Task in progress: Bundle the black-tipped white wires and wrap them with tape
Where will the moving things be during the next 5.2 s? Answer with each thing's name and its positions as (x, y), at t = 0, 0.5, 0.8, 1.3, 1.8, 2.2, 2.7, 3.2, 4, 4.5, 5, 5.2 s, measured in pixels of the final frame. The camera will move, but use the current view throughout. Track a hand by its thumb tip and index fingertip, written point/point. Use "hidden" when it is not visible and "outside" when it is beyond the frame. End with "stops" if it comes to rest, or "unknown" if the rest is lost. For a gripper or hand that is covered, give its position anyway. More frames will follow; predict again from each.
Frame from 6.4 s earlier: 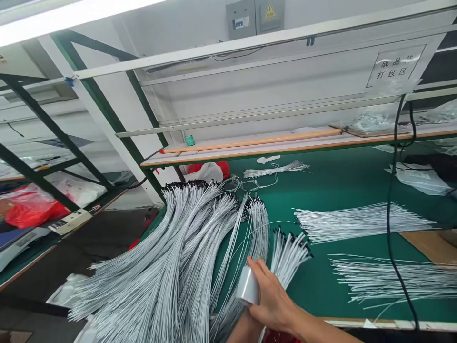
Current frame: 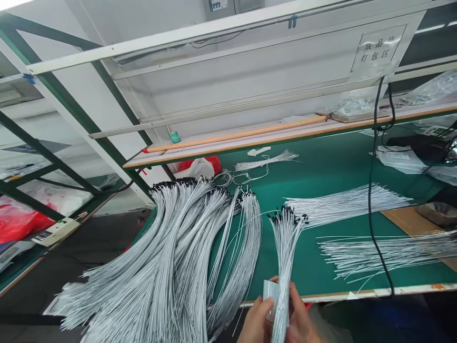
bundle of black-tipped white wires: (283, 291) (277, 288) (280, 288) (263, 291) (265, 293) (263, 295) (274, 296) (277, 292) (269, 292) (273, 302) (259, 291) (254, 287)
roll of clear tape: (270, 297) (258, 289) (254, 287) (249, 284) (285, 296) (279, 301) (262, 293) (258, 286) (261, 286) (277, 305) (273, 309) (272, 311)
left hand: (272, 288)/(282, 290) (269, 292)/(262, 293) (273, 304)/(257, 284) (271, 302)/(257, 284) (257, 278)/(265, 286) (261, 283)/(263, 289) (266, 289)/(279, 315) (272, 291)/(252, 279) (277, 313)/(267, 292) (259, 303)/(272, 303) unknown

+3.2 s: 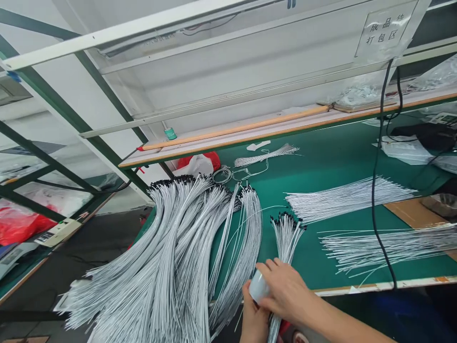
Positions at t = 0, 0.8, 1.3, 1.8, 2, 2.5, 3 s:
bundle of black-tipped white wires: (278, 291) (270, 291) (274, 301) (260, 292) (254, 288) (250, 297) hidden
roll of clear tape: (259, 286) (262, 286) (279, 305) (275, 309) (273, 311) (267, 313) (261, 306)
left hand: (273, 291)/(253, 278) (278, 313)/(268, 291) (261, 303)/(274, 302) unknown
right hand: (267, 300)/(261, 280) (266, 307)/(259, 260) (283, 331)/(279, 279) unknown

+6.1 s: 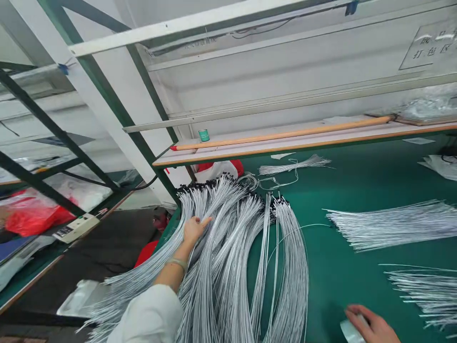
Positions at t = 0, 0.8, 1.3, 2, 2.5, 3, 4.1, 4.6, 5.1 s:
roll of clear tape: (353, 331) hidden hidden (347, 243) stops
bundle of black-tipped white wires: (290, 272) (290, 272) (290, 272) (290, 239) (290, 240) (293, 237) (293, 237) (293, 234) (291, 229)
left hand: (210, 217)/(201, 221) (226, 235)/(214, 227) (265, 252)/(253, 245) (273, 254)/(273, 251) (278, 247)/(266, 243) (294, 252)/(293, 243) (293, 245)/(292, 241) (289, 236)/(290, 233) (289, 226)/(288, 229)
right hand: (345, 310)/(344, 314) (332, 247)/(331, 245) (322, 240)/(320, 231) (290, 213)/(292, 211) (292, 219)/(293, 216) (290, 222)/(294, 222) (293, 227)/(294, 224) (296, 227)/(293, 224) (294, 216)/(286, 225)

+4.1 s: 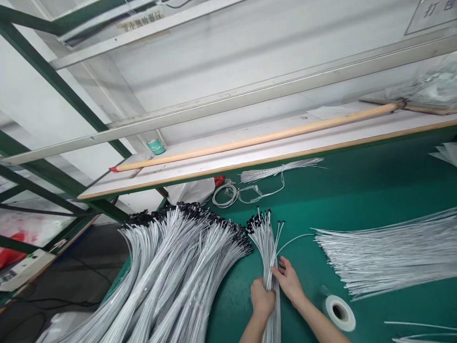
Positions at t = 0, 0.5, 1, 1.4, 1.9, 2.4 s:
bundle of black-tipped white wires: (271, 286) (267, 287) (263, 287) (260, 286) (261, 284) (255, 271)
left hand: (272, 293)/(272, 284) (266, 283)/(267, 279) (265, 271)/(264, 274) (270, 286)/(269, 273) (255, 266)/(255, 271) unknown
right hand: (274, 265)/(277, 255) (276, 268)/(274, 260) (271, 256)/(263, 266) (253, 265)/(256, 259) (256, 269)/(255, 256) (248, 275)/(252, 249)

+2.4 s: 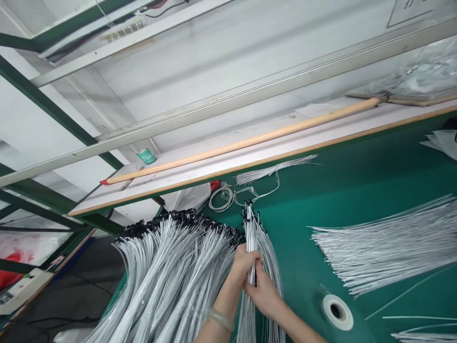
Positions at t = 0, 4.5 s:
bundle of black-tipped white wires: (252, 276) (273, 276)
right hand: (245, 281)/(248, 254) (267, 246)/(269, 247)

